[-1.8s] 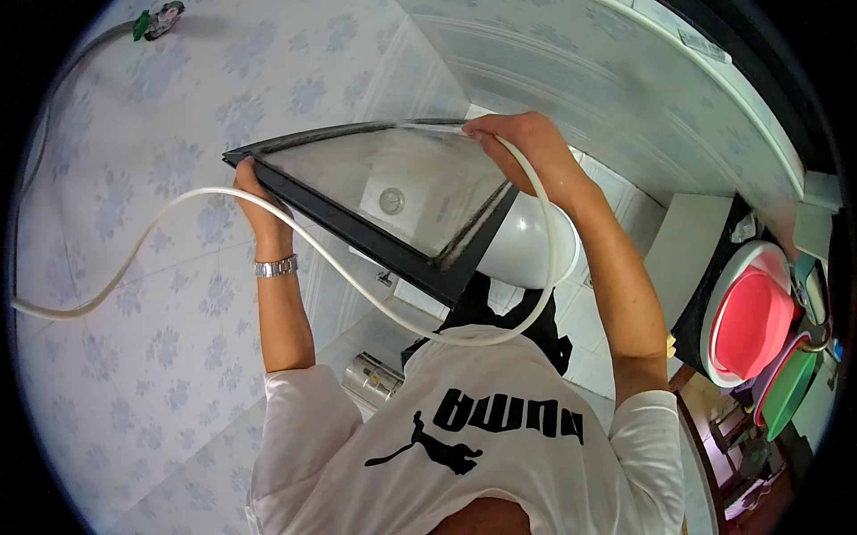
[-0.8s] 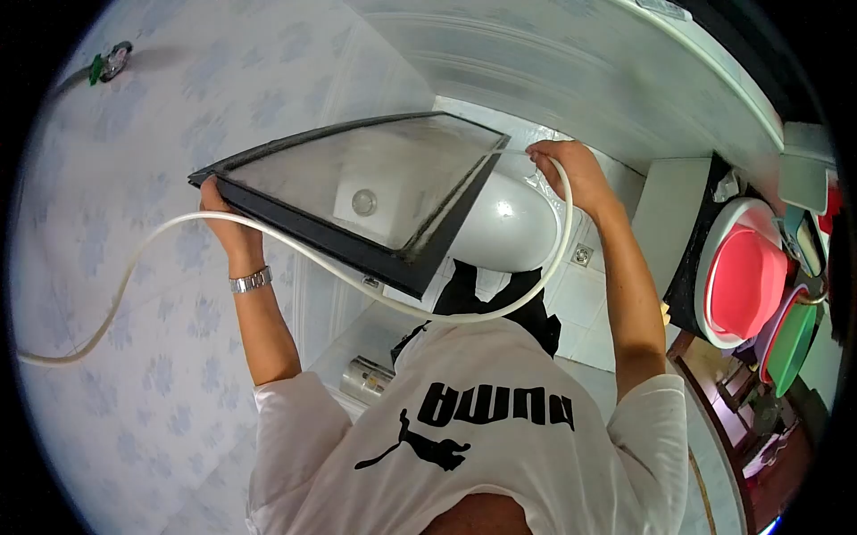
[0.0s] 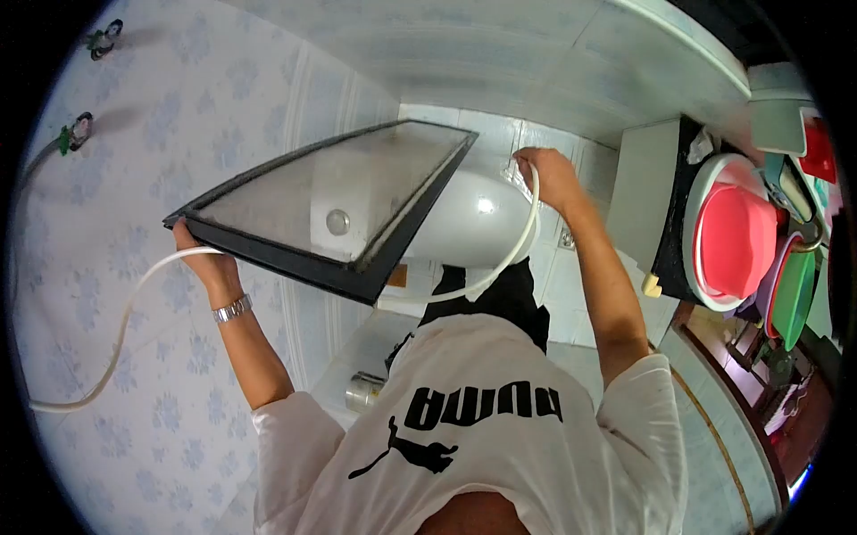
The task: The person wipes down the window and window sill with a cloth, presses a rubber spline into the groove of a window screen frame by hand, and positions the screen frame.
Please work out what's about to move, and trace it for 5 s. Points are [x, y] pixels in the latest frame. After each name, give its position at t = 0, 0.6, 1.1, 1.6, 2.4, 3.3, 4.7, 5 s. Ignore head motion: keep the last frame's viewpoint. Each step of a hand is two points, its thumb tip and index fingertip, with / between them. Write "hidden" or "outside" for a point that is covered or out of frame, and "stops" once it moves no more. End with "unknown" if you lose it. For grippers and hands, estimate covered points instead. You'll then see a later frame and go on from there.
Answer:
black-framed window screen: [341, 195] [321, 196] [318, 205] [306, 209] [309, 208] [307, 210] [317, 208] [318, 205]
white water hose: [388, 300] [357, 281] [379, 323] [373, 305] [358, 311] [360, 309] [348, 331] [340, 361]
left hand: [182, 220]/[193, 214] [181, 217]/[195, 216] [183, 221]/[195, 216] [180, 222]/[196, 221] [177, 235]/[200, 234] [180, 238]/[204, 239] [191, 238]/[215, 236] [192, 237]/[217, 235]
right hand: [525, 168]/[519, 161] [545, 133]/[539, 124] outside unknown

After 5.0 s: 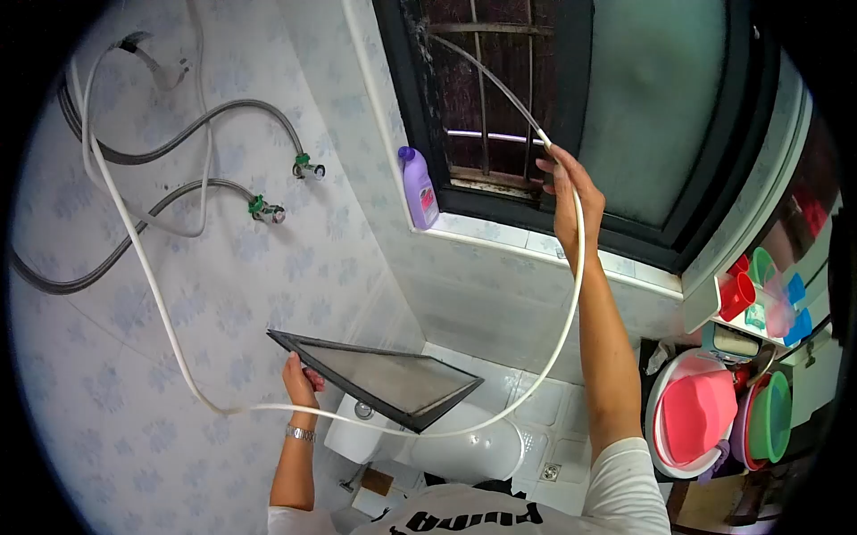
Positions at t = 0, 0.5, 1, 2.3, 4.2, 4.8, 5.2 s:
black-framed window screen: [388, 379] [388, 377] [386, 378] [365, 382] stops
white water hose: [415, 435] [419, 435] [418, 437] [352, 411] [355, 412] [367, 407] [362, 403]
left hand: [290, 351]/[304, 363] [291, 352]/[306, 364] [291, 352]/[305, 363] [48, 404]/[52, 391] unknown
right hand: [560, 167]/[553, 148] [582, 157]/[581, 139] [583, 161]/[580, 142] [477, 299]/[482, 301] [485, 350]/[493, 358] [507, 360]/[504, 374] [524, 339]/[515, 360]

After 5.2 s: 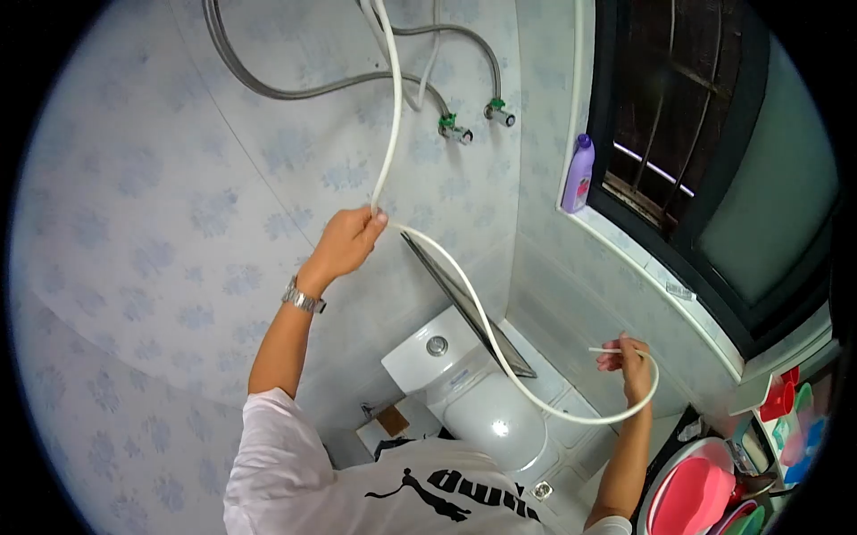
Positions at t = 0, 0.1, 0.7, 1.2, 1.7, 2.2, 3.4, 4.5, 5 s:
white water hose: [482, 321] [483, 333] [525, 240] [536, 238] [487, 225] [505, 201] [539, 99] [562, 308] [587, 287]
left hand: [384, 217]/[371, 234] [384, 223]/[368, 247] [431, 135]/[437, 161] [463, 130]/[468, 150] [460, 131]/[459, 148] [451, 118]/[453, 139] [485, 189]/[473, 185] [506, 168]/[504, 170] [467, 199]/[465, 181]
right hand: [625, 334]/[607, 350] [635, 329]/[616, 345] [600, 346]/[602, 350] [615, 357]/[616, 356] [569, 310]/[570, 304] [492, 272]/[505, 279] [499, 144]/[493, 156] [513, 114]/[503, 127] [486, 109]/[481, 96]

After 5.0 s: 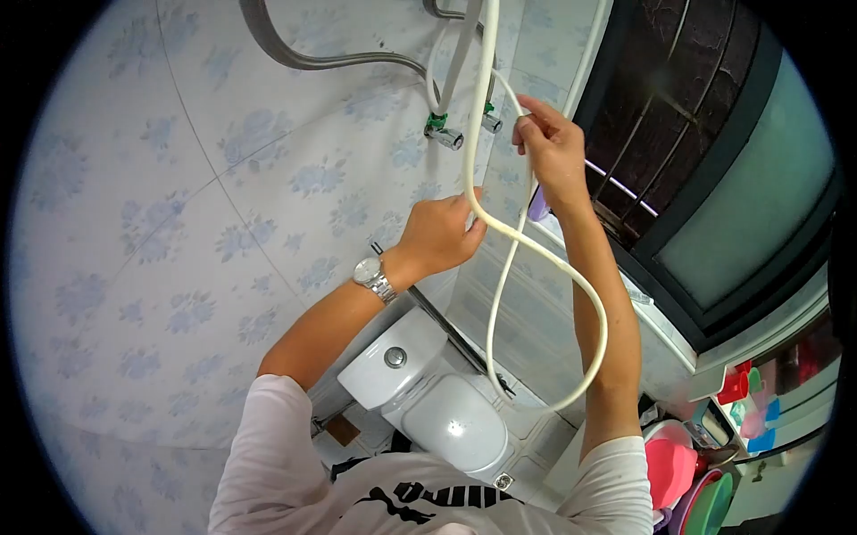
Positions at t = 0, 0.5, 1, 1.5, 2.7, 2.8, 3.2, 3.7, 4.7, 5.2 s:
black-framed window screen: [443, 322] [443, 322] [443, 322] [443, 322] [443, 322] [443, 322] [443, 322] [457, 330] [588, 339] [578, 340]
white water hose: [600, 314] [572, 275] [551, 271] [533, 217] [469, 217] [484, 201] stops
left hand: [480, 220]/[477, 198] [460, 196]/[453, 191] [449, 166]/[442, 179] [445, 118]/[441, 132] [424, 215]/[413, 194] [405, 229]/[388, 200] [375, 261]/[355, 240] [392, 254]/[380, 240] [495, 363]/[471, 347] [455, 377]/[433, 363]
right hand: [518, 123]/[510, 105] [485, 132]/[488, 118] [487, 93]/[482, 83] [517, 160]/[514, 154] [543, 338]/[538, 330] [534, 364]/[533, 347] [472, 426]/[491, 373] [507, 392]/[506, 373] [640, 363]/[637, 358] [627, 352]/[621, 353]

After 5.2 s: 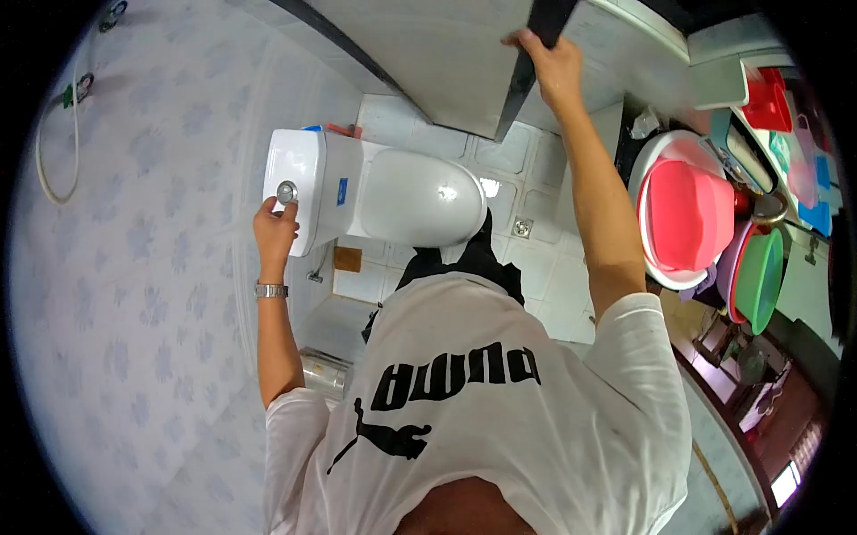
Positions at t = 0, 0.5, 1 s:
black-framed window screen: [439, 51] [502, 79] [545, 19]
left hand: [294, 201]/[277, 198] [303, 163]/[280, 157] [358, 56]/[305, 38]
right hand: [520, 35]/[514, 40] [688, 16]/[653, 19] unknown

